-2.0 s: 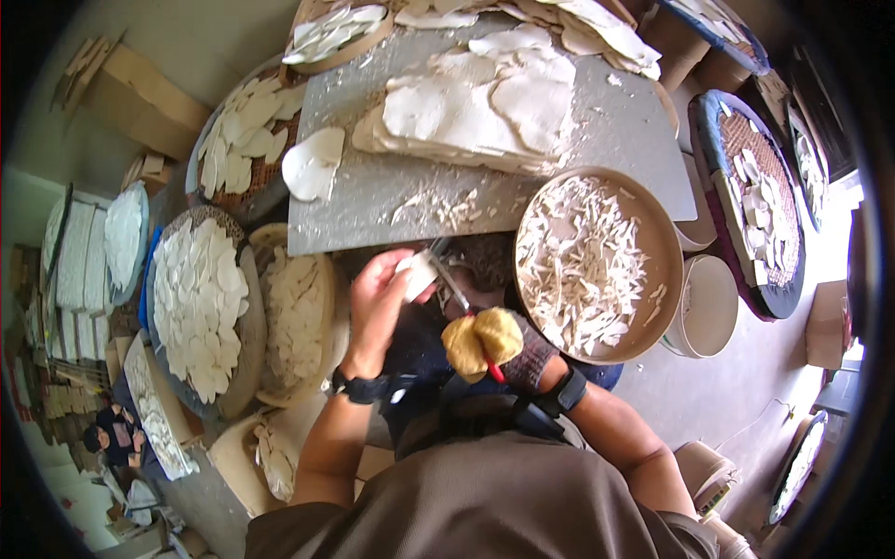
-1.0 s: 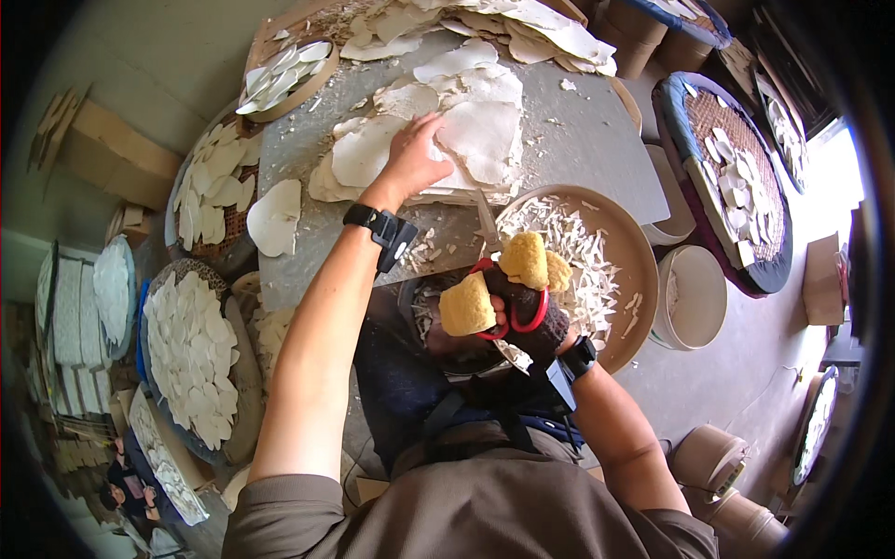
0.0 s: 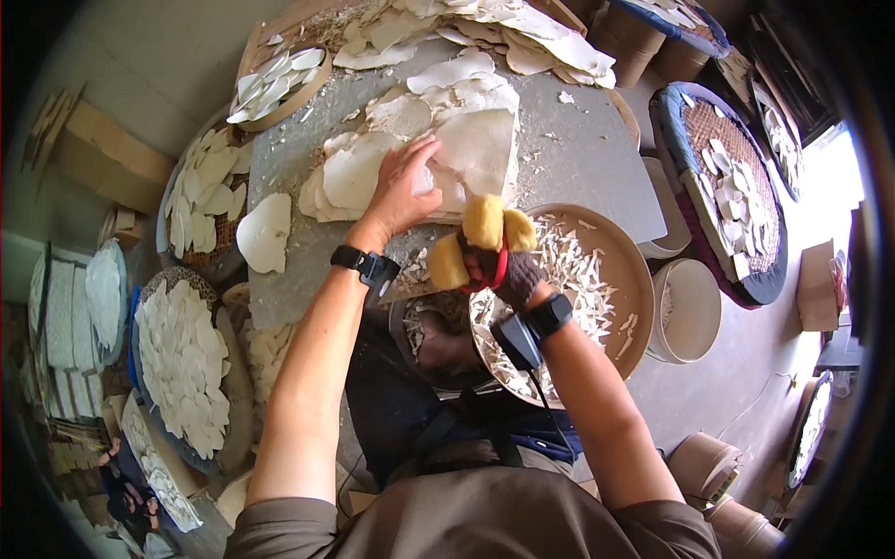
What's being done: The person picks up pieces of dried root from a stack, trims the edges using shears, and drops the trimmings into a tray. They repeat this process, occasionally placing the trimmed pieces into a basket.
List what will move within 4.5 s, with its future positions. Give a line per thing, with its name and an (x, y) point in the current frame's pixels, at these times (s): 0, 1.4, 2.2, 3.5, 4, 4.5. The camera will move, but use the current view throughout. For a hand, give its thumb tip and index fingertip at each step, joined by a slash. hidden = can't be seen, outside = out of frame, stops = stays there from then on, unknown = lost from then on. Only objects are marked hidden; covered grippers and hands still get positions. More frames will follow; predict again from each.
red-handled shears with yellow padding: (478, 231) (469, 371) (451, 351) (453, 359) (450, 368) (457, 363)
rounded white root slice: (474, 151) (300, 188) (361, 331) hidden (382, 351) (385, 352)
left hand: (433, 190)/(434, 143) (307, 201)/(296, 182) (364, 343)/(351, 326) unknown
right hand: (461, 255)/(457, 244) (469, 421)/(457, 383) (442, 390)/(428, 366) (443, 387)/(434, 370) (444, 400)/(432, 378) (451, 385)/(432, 369)

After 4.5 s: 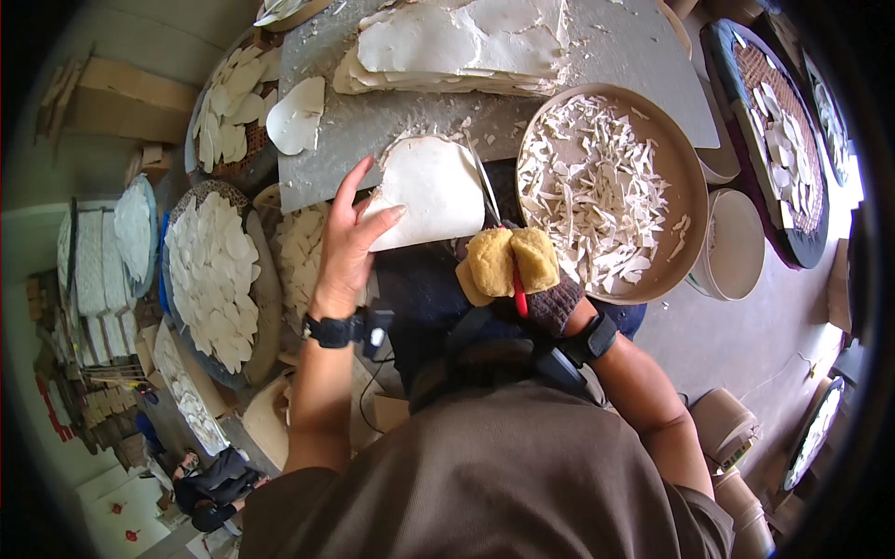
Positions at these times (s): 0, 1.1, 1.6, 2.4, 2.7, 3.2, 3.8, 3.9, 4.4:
red-handled shears with yellow padding: (503, 238) (485, 224) (472, 200) (453, 179) (450, 188) (477, 205) (463, 210) (463, 210) (452, 198)
rounded white root slice: (427, 191) (408, 180) (391, 168) (398, 147) (392, 155) (391, 166) (386, 169) (386, 168) (382, 161)
left hand: (397, 210)/(376, 165) (410, 200)/(387, 167) (394, 188)/(376, 158) (400, 174)/(371, 145) (390, 181)/(369, 154) (390, 195)/(371, 155) (378, 197)/(352, 169) (377, 195)/(352, 168) (375, 173)/(357, 145)
right hand: (496, 262)/(476, 244) (474, 255)/(460, 241) (461, 240)/(458, 221) (440, 195)/(434, 199) (434, 211)/(434, 205) (466, 246)/(459, 225) (476, 220)/(452, 219) (472, 224)/(450, 221) (449, 222)/(436, 226)

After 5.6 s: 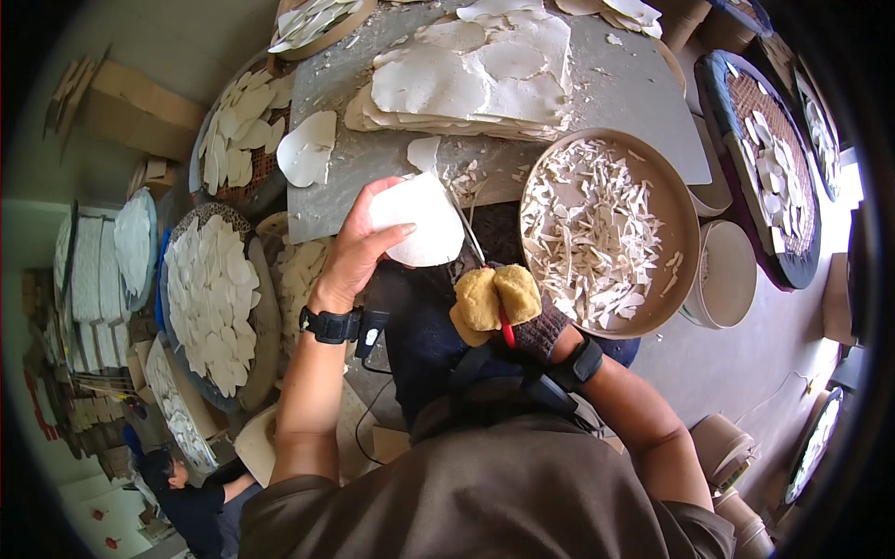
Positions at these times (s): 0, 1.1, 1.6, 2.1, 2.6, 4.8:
red-handled shears with yellow padding: (487, 271) (509, 262) (476, 284) (487, 276) (463, 286) (483, 282)
rounded white root slice: (418, 221) (433, 234) (383, 250) (375, 252) (374, 251) hidden
small triangular white root piece: (424, 152) (424, 152) (424, 152) (424, 152) (424, 152) (432, 232)
left hand: (414, 229)/(405, 185) (421, 245)/(403, 208) (364, 255)/(365, 227) (349, 279)/(355, 248) (372, 258)/(361, 240) (425, 236)/(425, 216)
right hand: (482, 297)/(464, 284) (511, 304)/(499, 274) (494, 297)/(471, 297) (497, 294)/(479, 287) (457, 321)/(449, 304) (493, 298)/(475, 292)

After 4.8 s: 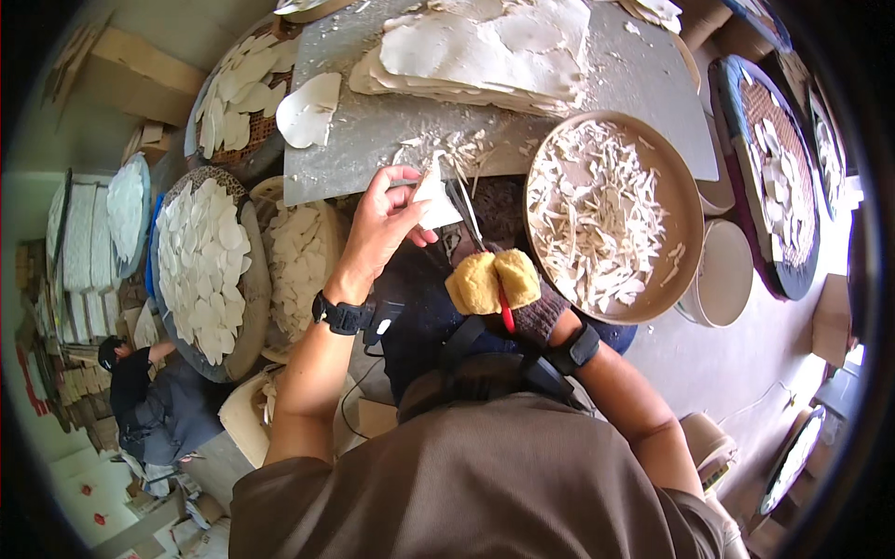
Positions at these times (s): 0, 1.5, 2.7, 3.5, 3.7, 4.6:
red-handled shears with yellow padding: (484, 254) (481, 259) (478, 258) (532, 161) (529, 151) (496, 128)
left hand: (427, 203)/(428, 183) (429, 202)/(421, 178) (428, 207)/(425, 189) (368, 110)/(351, 82) (424, 62)/(400, 37) (416, 79)/(374, 40)
right hand: (493, 272)/(474, 264) (466, 296)/(457, 274) (468, 280)/(454, 277) (518, 206)/(506, 189) (525, 211)/(509, 177) (484, 153)/(473, 145)

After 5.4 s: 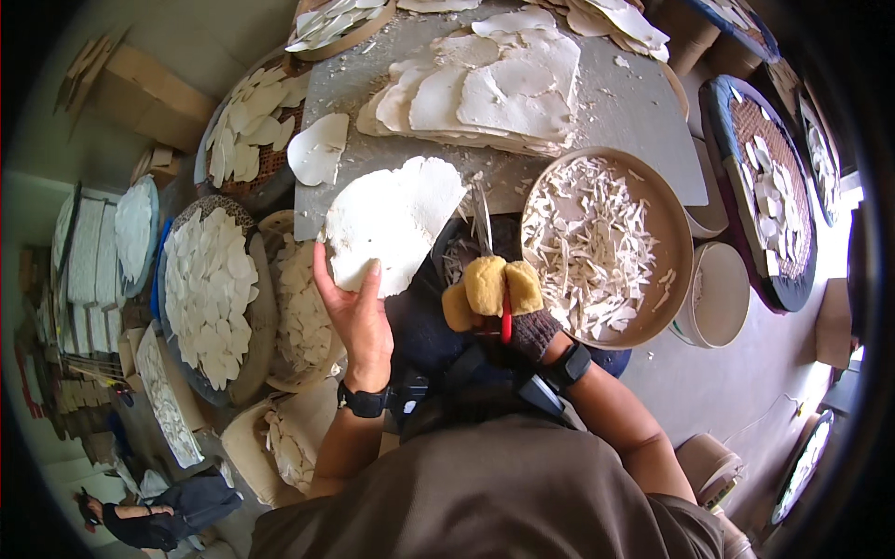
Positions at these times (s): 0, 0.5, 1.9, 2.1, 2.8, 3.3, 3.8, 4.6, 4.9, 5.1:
red-handled shears with yellow padding: (488, 261) (498, 268) (531, 264) (530, 270) (544, 282) (544, 282) (533, 283) (496, 272) stops
large white root slice with ragged edge: (392, 224) (423, 237) (445, 197) (436, 189) (450, 188) (440, 194) (441, 213) (420, 223) (423, 229) (426, 229)
left hand: (377, 267)/(328, 241) (400, 280)/(348, 247) (400, 221)/(358, 173) (397, 204)/(351, 167) (418, 194)/(388, 138) (391, 211)/(395, 203) (399, 229)/(404, 233) (392, 230)/(379, 200) (401, 236)/(387, 203) (403, 235)/(389, 201)
right hand: (477, 308)/(468, 286) (492, 284)/(474, 275) (504, 310)/(499, 278) (514, 307)/(500, 287) (536, 334)/(528, 305) (531, 331)/(525, 303) (528, 331)/(515, 295) (496, 296)/(479, 281) (487, 296)/(476, 281) (485, 305)/(479, 284)

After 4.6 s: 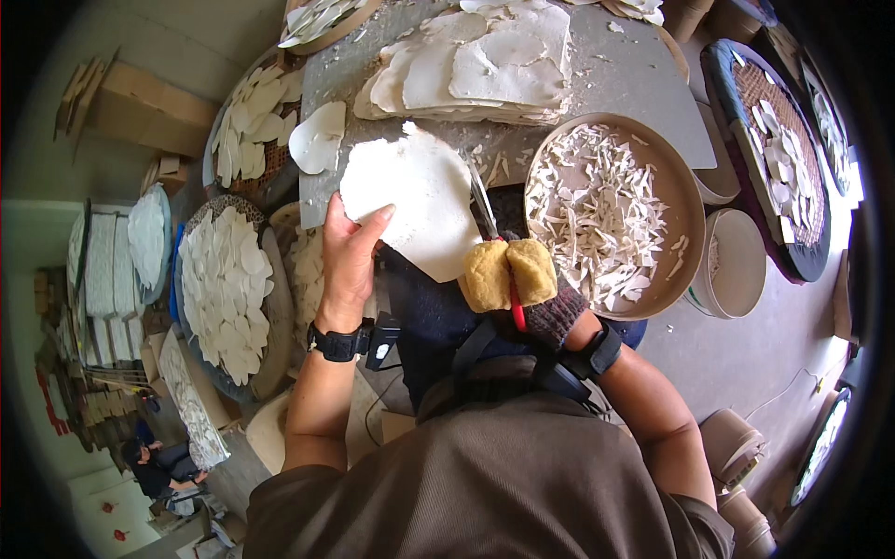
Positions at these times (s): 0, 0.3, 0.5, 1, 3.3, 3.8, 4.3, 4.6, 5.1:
red-handled shears with yellow padding: (499, 243) (501, 244) (506, 244) (490, 251) (493, 284) (469, 259) (482, 219) (483, 231) (495, 229)
large white root slice with ragged edge: (414, 197) (419, 203) (421, 203) (403, 211) (358, 198) (369, 192) (382, 159) (390, 215) (405, 223)
left hand: (390, 208)/(376, 180) (399, 213)/(383, 182) (400, 212)/(385, 180) (399, 220)/(349, 187) (332, 215)/(342, 201) (347, 206)/(366, 204) (357, 177)/(376, 168) (371, 208)/(365, 176) (367, 248)/(359, 205)
right hand: (501, 268)/(483, 254) (493, 269)/(481, 255) (492, 279)/(485, 257) (486, 274)/(468, 265) (512, 296)/(491, 290) (501, 268)/(465, 259) (478, 253)/(477, 236) (477, 261)/(467, 247) (484, 258)/(476, 248)

